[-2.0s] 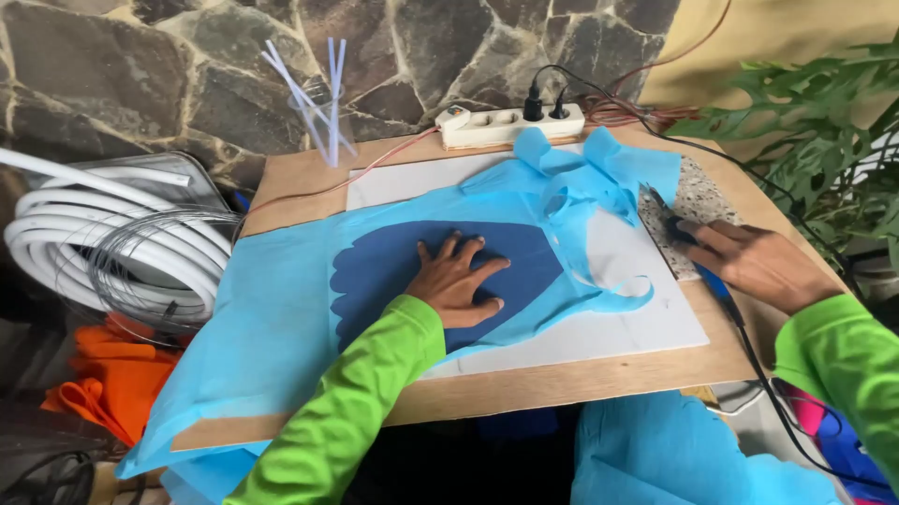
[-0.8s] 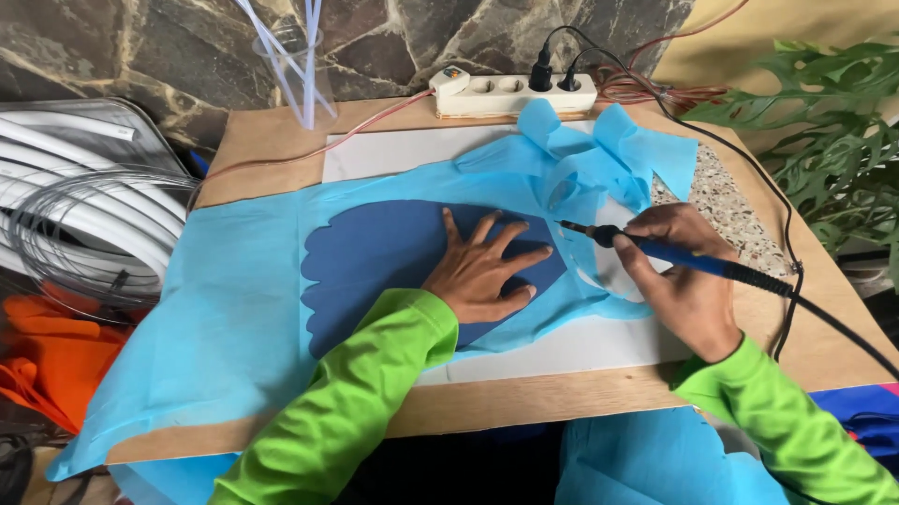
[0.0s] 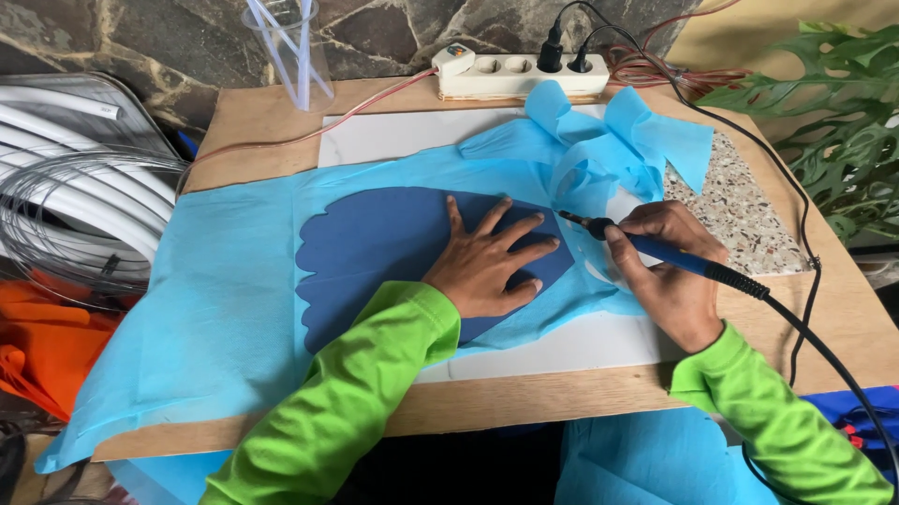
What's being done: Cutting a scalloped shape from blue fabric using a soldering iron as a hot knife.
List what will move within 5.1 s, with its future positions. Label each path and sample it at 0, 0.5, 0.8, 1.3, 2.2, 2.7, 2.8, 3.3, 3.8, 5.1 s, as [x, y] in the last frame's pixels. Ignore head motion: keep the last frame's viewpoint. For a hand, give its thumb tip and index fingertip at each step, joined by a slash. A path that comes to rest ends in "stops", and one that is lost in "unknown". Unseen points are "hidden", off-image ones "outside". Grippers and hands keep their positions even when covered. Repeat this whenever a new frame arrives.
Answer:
blue and black soldering iron: [655, 248] [648, 248] [645, 248] [655, 269] [679, 297] [699, 295] [711, 272] [649, 256] [640, 250] [669, 295]
right hand: [604, 228]/[623, 232] [600, 228]/[615, 232] [600, 227]/[610, 236] [610, 249]/[621, 256] [628, 279]/[637, 283] [642, 280]/[645, 281] [651, 273]/[654, 247] [612, 244]/[615, 235] [606, 239]/[607, 231] [627, 282]/[621, 279]

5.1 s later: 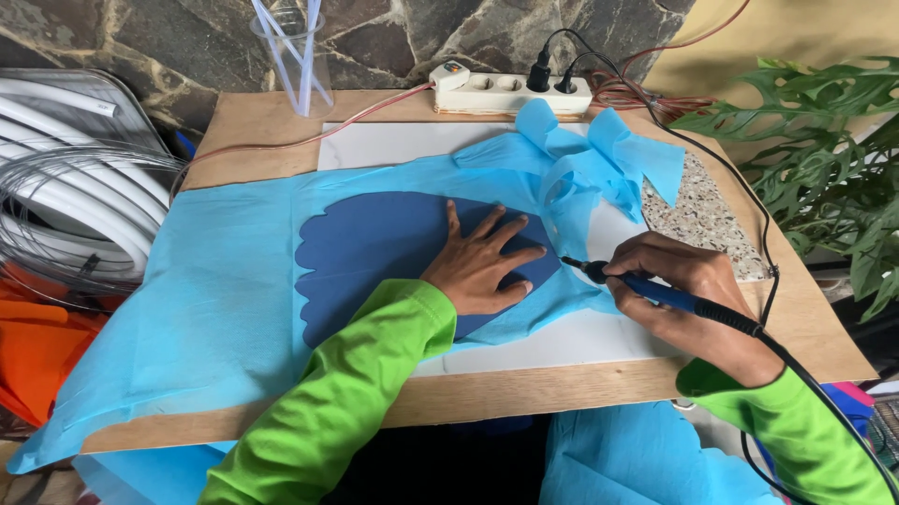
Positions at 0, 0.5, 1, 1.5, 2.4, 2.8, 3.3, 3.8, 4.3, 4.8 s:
blue and black soldering iron: [652, 290] [660, 300] [651, 243] [591, 226] [700, 208] [616, 172] [594, 172] [595, 175] [610, 174] [625, 173]
left hand: [529, 286]/[544, 254] [529, 287]/[543, 254] [524, 287]/[539, 258] [523, 286]/[541, 256] [529, 286]/[533, 243] [524, 289]/[520, 235] stops
right hand: [614, 279]/[609, 276] [623, 294]/[612, 288] [627, 249]/[611, 231] [570, 255]/[574, 239] [716, 209]/[678, 194] [585, 173]/[586, 166] [561, 170]/[564, 169] [561, 175]/[565, 174] [577, 174]/[579, 175] [591, 173]/[593, 176]

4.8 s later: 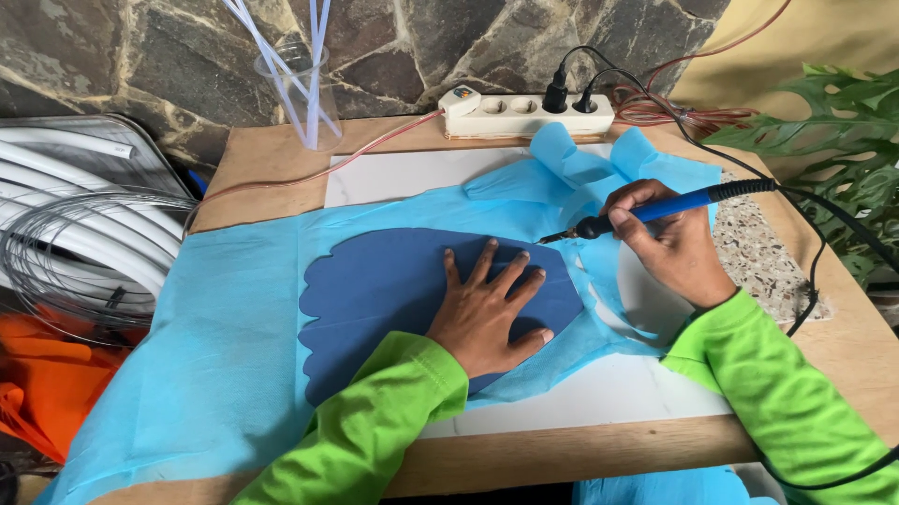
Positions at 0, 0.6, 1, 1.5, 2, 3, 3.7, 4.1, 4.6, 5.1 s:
blue and black soldering iron: [652, 210] [666, 217] [675, 217] [697, 221] [616, 223] [643, 218] [668, 216] [542, 229] [574, 205] [538, 192]
left hand: [542, 336]/[540, 277] [550, 335]/[546, 275] [549, 335]/[545, 276] [549, 334]/[531, 272] [542, 335]/[529, 273] [550, 334]/[532, 270] [537, 323]/[528, 272] [535, 328]/[530, 278] [518, 319]/[506, 272] [519, 317]/[491, 265]
right hand: [612, 210]/[615, 213] [627, 219]/[627, 221] [631, 220]/[633, 223] [655, 214]/[658, 219] [578, 226]/[581, 217] [606, 219]/[607, 222] [659, 226]/[641, 202] [525, 244]/[531, 231] [564, 221]/[545, 187] [515, 190]/[507, 191]

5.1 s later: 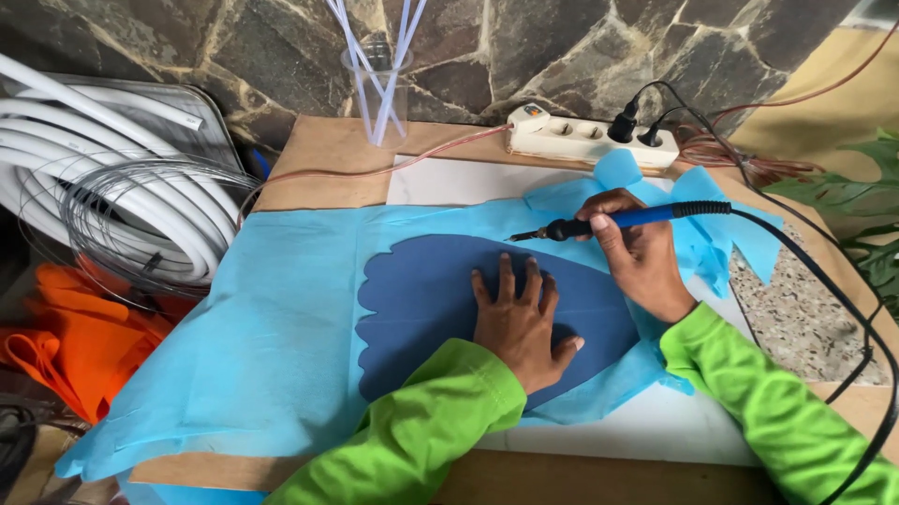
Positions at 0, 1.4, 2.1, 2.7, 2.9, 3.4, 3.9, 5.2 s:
blue and black soldering iron: [620, 219] [647, 224] [670, 225] [694, 223] [697, 222] [668, 232] [673, 235] [641, 225]
right hand: [596, 213]/[586, 213] [619, 212]/[607, 228] [638, 215]/[627, 232] [659, 214]/[649, 232] [661, 213]/[652, 232] [637, 222]/[627, 241] [641, 222]/[628, 240] [609, 217]/[601, 235]

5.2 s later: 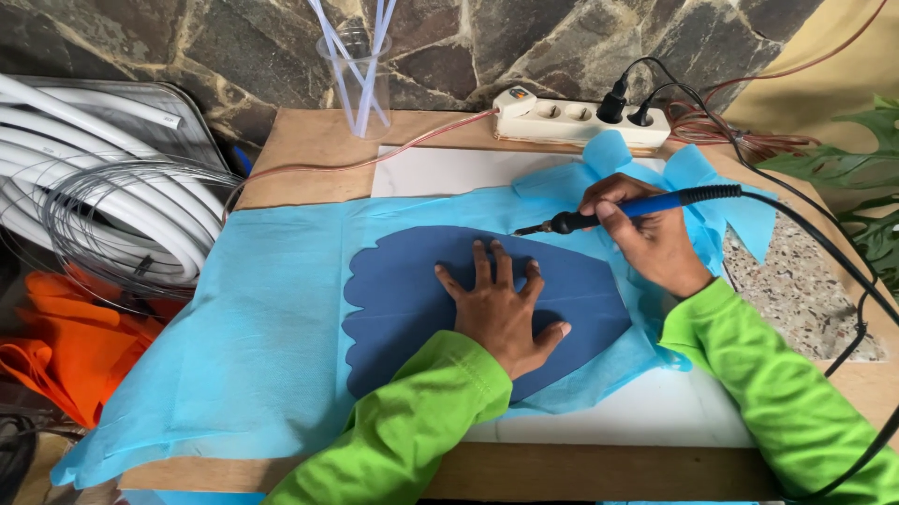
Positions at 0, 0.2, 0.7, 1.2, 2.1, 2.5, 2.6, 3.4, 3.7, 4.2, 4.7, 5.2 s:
blue and black soldering iron: [629, 208] [640, 209] [654, 208] [663, 208] [623, 211] [612, 214] [612, 214] [637, 213] [652, 211] [664, 211] [665, 213] [546, 224]
right hand: [596, 201]/[589, 220] [609, 201]/[600, 220] [623, 201]/[612, 217] [630, 199]/[619, 215] [597, 208]/[589, 205] [582, 209]/[576, 208] [583, 209]/[576, 209] [600, 205]/[598, 224] [613, 204]/[613, 224] [624, 204]/[625, 228] [633, 219]/[617, 192] [525, 235]/[532, 221]

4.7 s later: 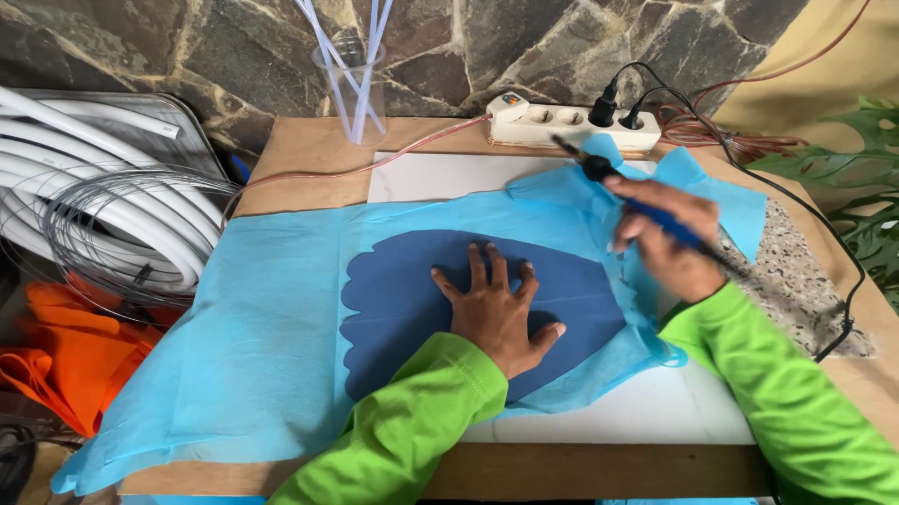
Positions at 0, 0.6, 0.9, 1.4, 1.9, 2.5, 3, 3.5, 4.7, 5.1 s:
blue and black soldering iron: [653, 213] [539, 226] [547, 217] [500, 214] [545, 186] [536, 192] [535, 193] [550, 194] [578, 190] [585, 185]
left hand: [557, 327]/[528, 269] [552, 327]/[526, 271] [539, 313]/[506, 264] [534, 320]/[501, 264] [528, 315]/[482, 258] stops
right hand: [622, 219]/[607, 193] [519, 237]/[525, 223] [519, 232]/[513, 216] [484, 227]/[479, 213] [526, 185]/[512, 185] [515, 186]/[500, 193] [511, 191]/[499, 197] [522, 192]/[513, 202] [547, 184]/[543, 201] [552, 179]/[549, 200]

